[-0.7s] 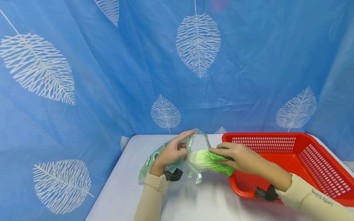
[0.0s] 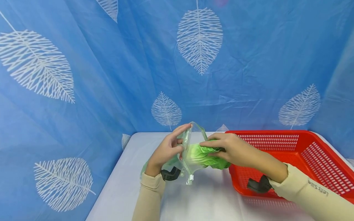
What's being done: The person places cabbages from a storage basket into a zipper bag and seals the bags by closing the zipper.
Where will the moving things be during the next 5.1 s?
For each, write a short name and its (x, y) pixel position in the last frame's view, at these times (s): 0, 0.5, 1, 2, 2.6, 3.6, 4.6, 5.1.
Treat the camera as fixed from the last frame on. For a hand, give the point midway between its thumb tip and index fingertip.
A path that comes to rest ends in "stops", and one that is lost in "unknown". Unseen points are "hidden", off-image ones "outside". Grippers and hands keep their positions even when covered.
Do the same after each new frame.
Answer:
green napa cabbage: (207, 156) (204, 152) (192, 157) (190, 148) (182, 139) (191, 141) (174, 158) (187, 166)
clear zipper bag with green cartoon print: (179, 156) (179, 157) (177, 156) (183, 150) (179, 143) (189, 131) (174, 152) (186, 163)
left hand: (188, 136) (185, 134) (183, 133) (176, 127) (166, 118) (169, 104) (173, 120) (203, 142)
right hand: (207, 152) (204, 145) (189, 155) (210, 137) (201, 123) (204, 95) (200, 133) (218, 156)

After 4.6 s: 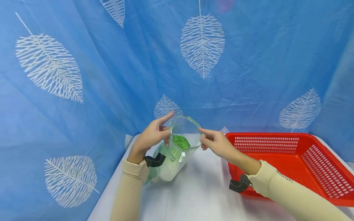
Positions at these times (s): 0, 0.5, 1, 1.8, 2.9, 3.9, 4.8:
green napa cabbage: (174, 157) (186, 166) (190, 169) stops
clear zipper bag with green cartoon print: (174, 152) (185, 162) (184, 166) (186, 168) (186, 169) stops
left hand: (174, 121) (202, 143) (213, 155) (202, 190) (211, 199) (214, 205) (215, 207)
right hand: (199, 134) (216, 157) (218, 187) (216, 200) (213, 199) (217, 187) (222, 164)

